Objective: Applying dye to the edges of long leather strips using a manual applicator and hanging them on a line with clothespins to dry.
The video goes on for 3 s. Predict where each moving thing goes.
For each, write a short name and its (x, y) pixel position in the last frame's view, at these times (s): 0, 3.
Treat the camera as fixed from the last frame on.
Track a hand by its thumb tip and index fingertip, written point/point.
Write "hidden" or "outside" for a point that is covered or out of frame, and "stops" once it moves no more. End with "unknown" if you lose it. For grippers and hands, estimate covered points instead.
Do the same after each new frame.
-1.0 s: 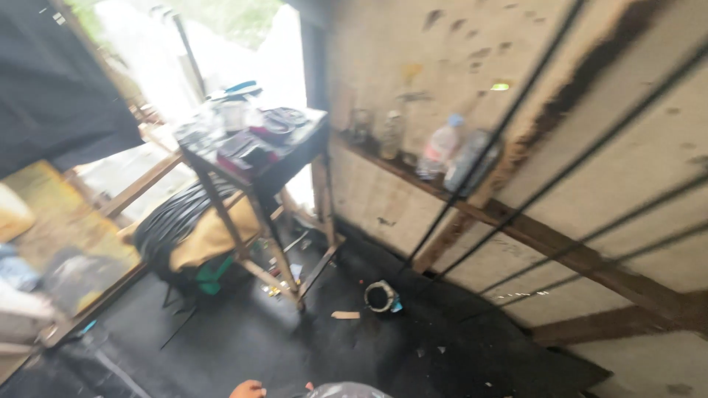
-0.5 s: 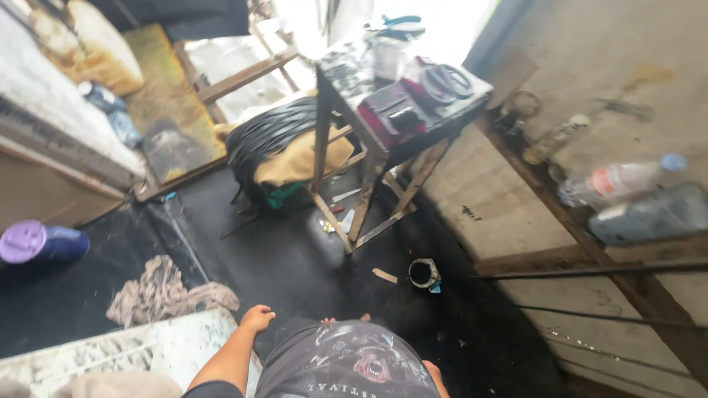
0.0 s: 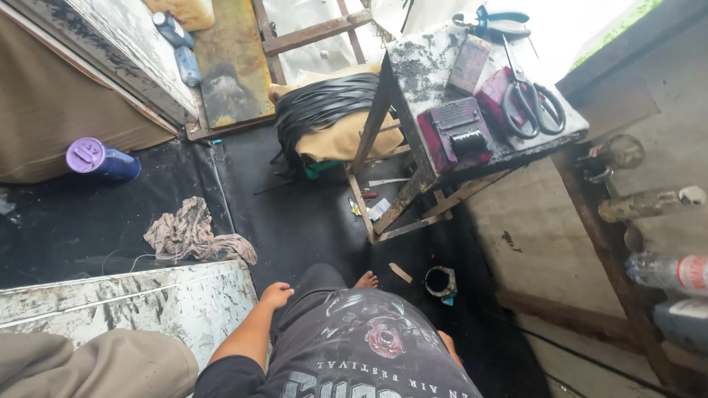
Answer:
left hand: (296, 288)/(291, 284) (317, 92)/(320, 100)
right hand: (426, 331)/(427, 331) (355, 226)/(358, 225)

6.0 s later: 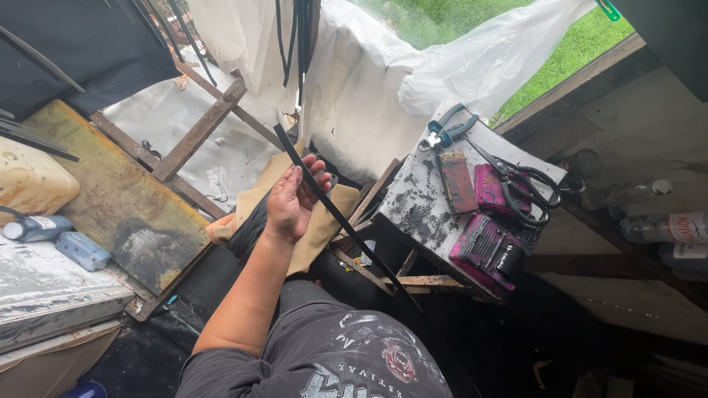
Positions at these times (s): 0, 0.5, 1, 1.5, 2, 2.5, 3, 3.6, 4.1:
black leather strip: (356, 238) (354, 249) (359, 241) (354, 249) (369, 258) (389, 256) (384, 255) (395, 264) (383, 262)
black-handled scissors: (518, 184) (518, 184) (518, 184) (510, 172) (530, 221) (434, 296) (433, 298) (457, 300) (459, 330)
left hand: (297, 169)/(311, 156) (339, 201)/(348, 188) (356, 232)/(351, 193) (350, 250)/(335, 202) (365, 261)/(345, 213) (384, 269)/(368, 222) (379, 265)/(361, 221) (383, 263)/(368, 220) (344, 211)/(332, 182)

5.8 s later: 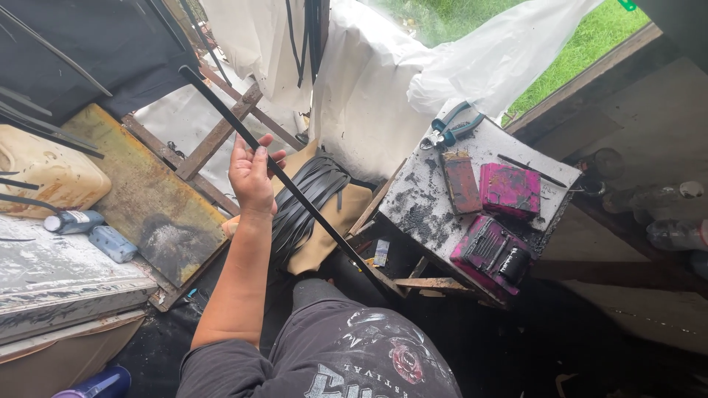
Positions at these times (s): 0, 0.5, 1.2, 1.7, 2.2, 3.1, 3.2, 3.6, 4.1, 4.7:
black leather strip: (315, 214) (315, 218) (352, 190) (352, 220) (396, 246) (432, 300) (437, 299) (484, 258) (588, 227) (567, 256)
black-handled scissors: hidden hidden (619, 322) (486, 169) (499, 176) stops
left hand: (260, 150)/(240, 129) (262, 149)/(258, 128) (335, 204)/(342, 197) (334, 232)/(337, 223) (372, 250)/(376, 240) (397, 269)/(398, 259) (401, 271)/(404, 259) (411, 232)/(412, 222) (525, 254)/(525, 248) (524, 260)/(526, 257)

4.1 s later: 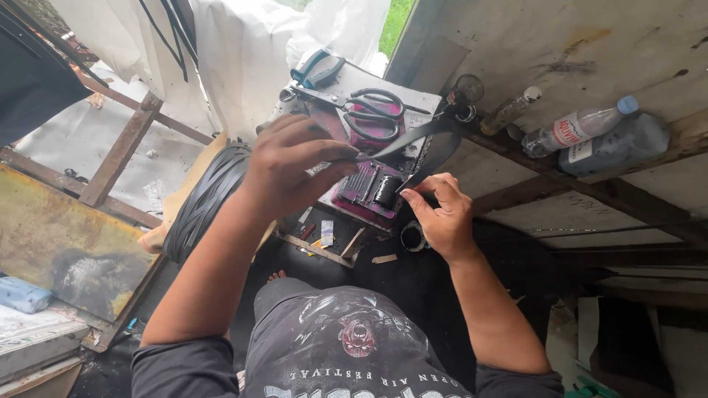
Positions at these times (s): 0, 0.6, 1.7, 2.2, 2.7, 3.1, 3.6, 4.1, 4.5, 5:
black leather strip: (426, 130) (420, 165) (336, 122) (326, 147) (336, 162) (358, 175) (382, 184) (404, 193) (421, 203) (417, 198)
left hand: (358, 161)/(355, 155) (358, 167)/(356, 162) (266, 108)/(286, 103) (267, 116)/(278, 119) (284, 133)/(283, 137) (303, 146)/(299, 154) (328, 163)/(327, 164) (359, 176)/(359, 178) (377, 188)/(381, 191) (398, 189)/(398, 191)
right hand: (405, 192)/(415, 189) (393, 188)/(400, 182) (392, 185)/(385, 173) (392, 185)/(386, 183) (404, 192)/(396, 191) (423, 200)/(415, 200) (451, 210)/(444, 210) (479, 223)/(471, 222) (497, 234)/(490, 231) (445, 211)/(440, 205)

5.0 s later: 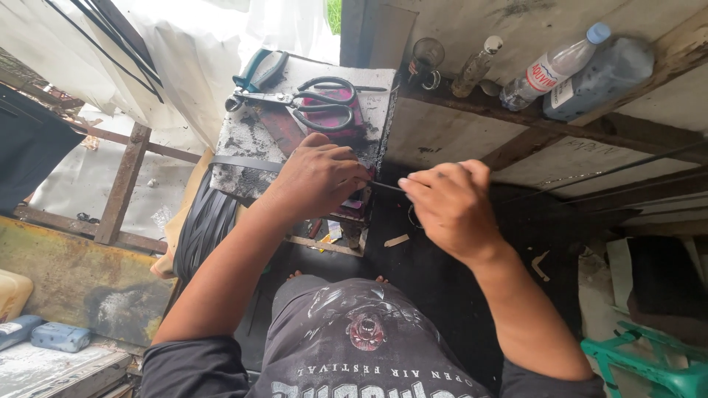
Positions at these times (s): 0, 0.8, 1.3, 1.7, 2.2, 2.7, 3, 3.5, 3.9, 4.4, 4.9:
black leather strip: (383, 185) (305, 168) (312, 172) (339, 178) (379, 187) (391, 192) (376, 191) (371, 190) (355, 184) (350, 182) (344, 175)
left hand: (362, 179)/(363, 181) (261, 159)/(265, 157) (268, 163)/(268, 164) (295, 171)/(295, 173) (337, 183)/(336, 186) (359, 185)/(360, 183) (342, 181)/(346, 177) (335, 179)/(338, 174) (318, 175)/(320, 168) (313, 172)/(317, 166) (309, 164)/(310, 159)
right hand: (413, 192)/(406, 187) (373, 184)/(359, 181) (377, 185)/(363, 183) (407, 192)/(392, 190) (454, 201)/(439, 201) (470, 202)/(456, 199) (454, 203)/(443, 198) (442, 213)/(429, 207) (433, 203)/(419, 194) (428, 201)/(413, 193) (415, 192)/(403, 188)

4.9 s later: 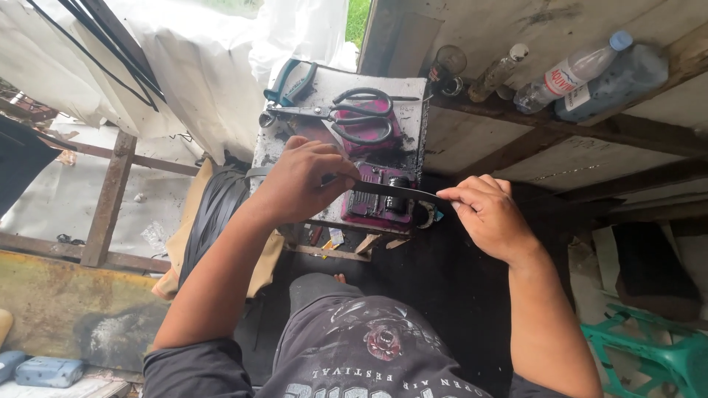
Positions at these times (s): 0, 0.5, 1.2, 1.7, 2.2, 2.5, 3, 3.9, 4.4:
black leather strip: (387, 190) (388, 192) (417, 208) (408, 202) (351, 176) (347, 180) (371, 187) (364, 186) (407, 193)
left hand: (359, 182)/(359, 177) (354, 181)/(357, 176) (387, 199)/(395, 193) (375, 194)/(389, 184) (301, 167)/(302, 165) (297, 169)/(294, 170) (319, 179)/(319, 181) (309, 180)/(307, 182) (352, 188)/(353, 189)
right hand: (455, 203)/(442, 199) (452, 209)/(439, 205) (480, 222)/(467, 223) (456, 212)/(445, 202) (427, 194)/(409, 186) (419, 196)/(403, 191) (445, 195)/(427, 192) (434, 190)/(418, 190) (483, 201)/(465, 200)

